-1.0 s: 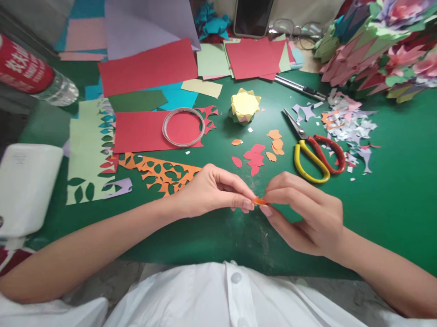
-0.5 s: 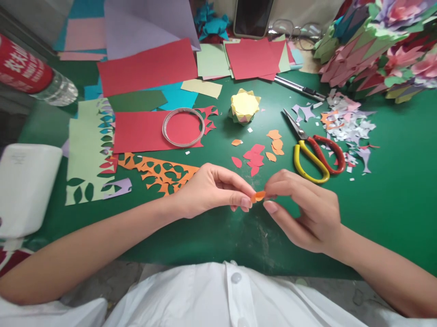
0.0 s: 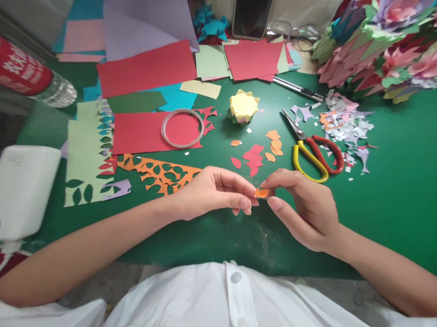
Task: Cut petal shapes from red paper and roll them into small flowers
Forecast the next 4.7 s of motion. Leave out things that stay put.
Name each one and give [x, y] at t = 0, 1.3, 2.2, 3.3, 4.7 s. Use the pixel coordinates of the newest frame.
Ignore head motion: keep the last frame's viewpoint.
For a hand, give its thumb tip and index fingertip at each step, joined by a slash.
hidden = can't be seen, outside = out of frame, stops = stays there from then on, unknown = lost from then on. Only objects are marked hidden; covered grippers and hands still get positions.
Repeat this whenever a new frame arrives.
small orange paper petal cluster: [262, 193] [257, 201] [244, 185] [241, 192] [234, 172]
left hand: [255, 206]/[258, 197] [253, 204]/[256, 204] [244, 188]/[239, 188] [238, 187]/[235, 195] [235, 189]/[230, 174]
right hand: [270, 198]/[265, 194] [263, 202]/[263, 212] [254, 154]/[245, 155] [254, 162]/[250, 149] [239, 190]/[236, 187]

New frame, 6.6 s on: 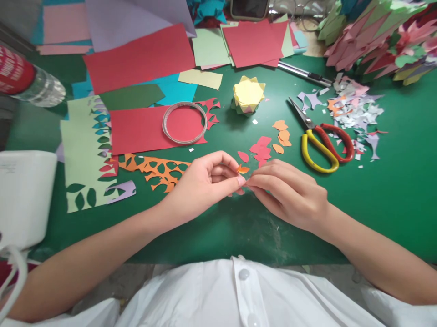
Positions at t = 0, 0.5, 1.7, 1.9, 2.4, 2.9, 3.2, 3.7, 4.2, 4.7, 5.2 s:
small orange paper petal cluster: [243, 170] [243, 170] [242, 170] [241, 170] [244, 169] [247, 168] [248, 168] [249, 170] [253, 177] [256, 180] [253, 183]
single orange paper petal: hidden hidden [246, 183] [246, 183] [248, 182] [250, 182] [251, 182] [257, 189] [271, 180] [260, 194] [252, 196]
left hand: [251, 181]/[239, 176] [249, 177]/[239, 174] [247, 185]/[236, 174] [248, 184]/[236, 174] [249, 183]/[239, 175] [252, 184]/[242, 173] [251, 184]/[241, 173] [247, 167]/[246, 176] [253, 179]/[251, 184] [253, 184]/[259, 180] [246, 175]/[256, 180]
right hand: [254, 187]/[246, 193] [254, 186]/[246, 189] [254, 186]/[249, 191] [254, 186]/[249, 189] [256, 179]/[254, 188] [259, 178]/[258, 188] [259, 177]/[256, 186] [266, 182]/[262, 192] [277, 179]/[280, 187] [270, 199]/[264, 208] [263, 204]/[259, 213]

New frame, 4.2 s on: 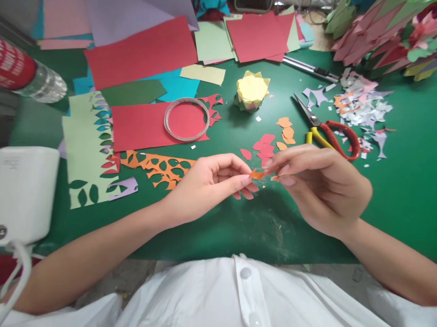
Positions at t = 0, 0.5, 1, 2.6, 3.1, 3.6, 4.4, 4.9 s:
small orange paper petal cluster: [257, 175] [260, 177] [256, 180] [253, 184] [253, 183] [254, 181] stops
single orange paper petal: [276, 178] [263, 192] [255, 194] [253, 199] [252, 198] [252, 196] [266, 185] [260, 179]
left hand: [256, 177]/[254, 182] [256, 182]/[263, 178] [249, 172]/[260, 178] [245, 168]/[254, 181] [246, 168]/[255, 177] [255, 180]/[250, 175] [257, 185]/[250, 175] [256, 188]/[256, 176]
right hand: [281, 177]/[285, 185] [273, 197]/[268, 207] [267, 203]/[262, 212] [263, 207]/[259, 217] unknown

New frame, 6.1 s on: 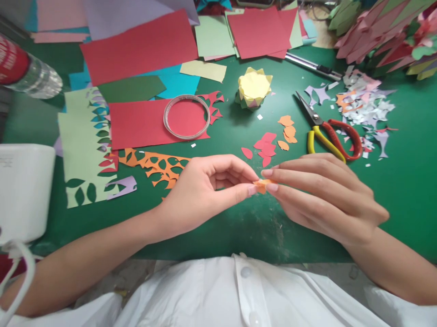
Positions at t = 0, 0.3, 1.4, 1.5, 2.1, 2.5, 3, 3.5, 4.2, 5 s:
left hand: [262, 188]/[259, 186] [261, 187]/[258, 186] [263, 188]/[260, 188] [262, 188]/[260, 188] [263, 192]/[256, 175] [258, 190]/[261, 193] [262, 192]/[261, 192] [263, 186]/[262, 186] [261, 181]/[263, 182] [264, 186]/[259, 191]
right hand: [269, 189]/[270, 197] [267, 189]/[265, 195] [261, 185]/[262, 193] [260, 184]/[261, 193] [265, 187]/[263, 194] [263, 185]/[264, 193] [260, 185]/[265, 190] [266, 185]/[267, 190] [275, 175]/[273, 186] [266, 181]/[266, 196]

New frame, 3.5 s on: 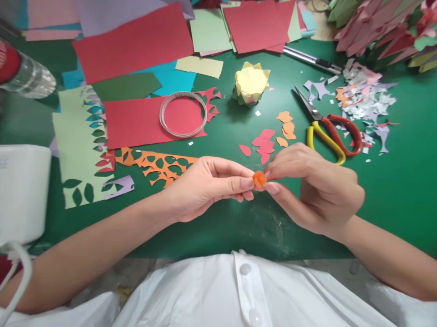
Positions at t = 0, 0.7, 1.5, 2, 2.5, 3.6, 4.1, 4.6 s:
small orange paper petal cluster: [259, 180] [262, 176] [255, 181] [262, 174] [259, 172] [260, 165] stops
single orange paper petal: [260, 180] [263, 175] [256, 181] [263, 173] [259, 171] [260, 164] stops
left hand: [260, 183]/[260, 184] [258, 178]/[261, 179] [262, 183]/[257, 189] [259, 179]/[260, 176] [257, 174]/[255, 175] [253, 172]/[256, 168] stops
right hand: [263, 183]/[265, 188] [273, 172]/[271, 183] [264, 178]/[264, 194] [270, 172]/[269, 184] [266, 176]/[269, 185] [268, 165]/[265, 174] stops

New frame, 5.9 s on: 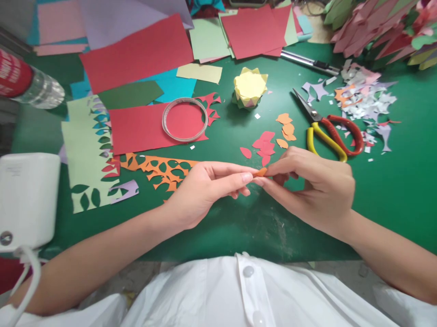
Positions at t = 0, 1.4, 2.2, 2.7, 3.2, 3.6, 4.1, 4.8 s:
small orange paper petal cluster: [260, 173] [259, 175] [258, 173] [258, 174] [258, 175] [259, 174] [257, 173] [261, 182]
single orange paper petal: [261, 173] [260, 174] [259, 172] [259, 173] [259, 174] [260, 173] [257, 172] [261, 182]
left hand: [256, 175]/[260, 175] [256, 177]/[258, 180] [257, 176]/[257, 178] [258, 176]/[256, 179] [258, 177]/[257, 178] [258, 177]/[258, 178] [258, 176]/[255, 177] [259, 181]/[260, 187]
right hand: [259, 175]/[264, 185] [265, 172]/[265, 180] [266, 169]/[265, 173] [268, 170]/[266, 182] [266, 171]/[266, 183] [267, 169]/[264, 180] [265, 171]/[260, 182] [266, 175]/[270, 184]

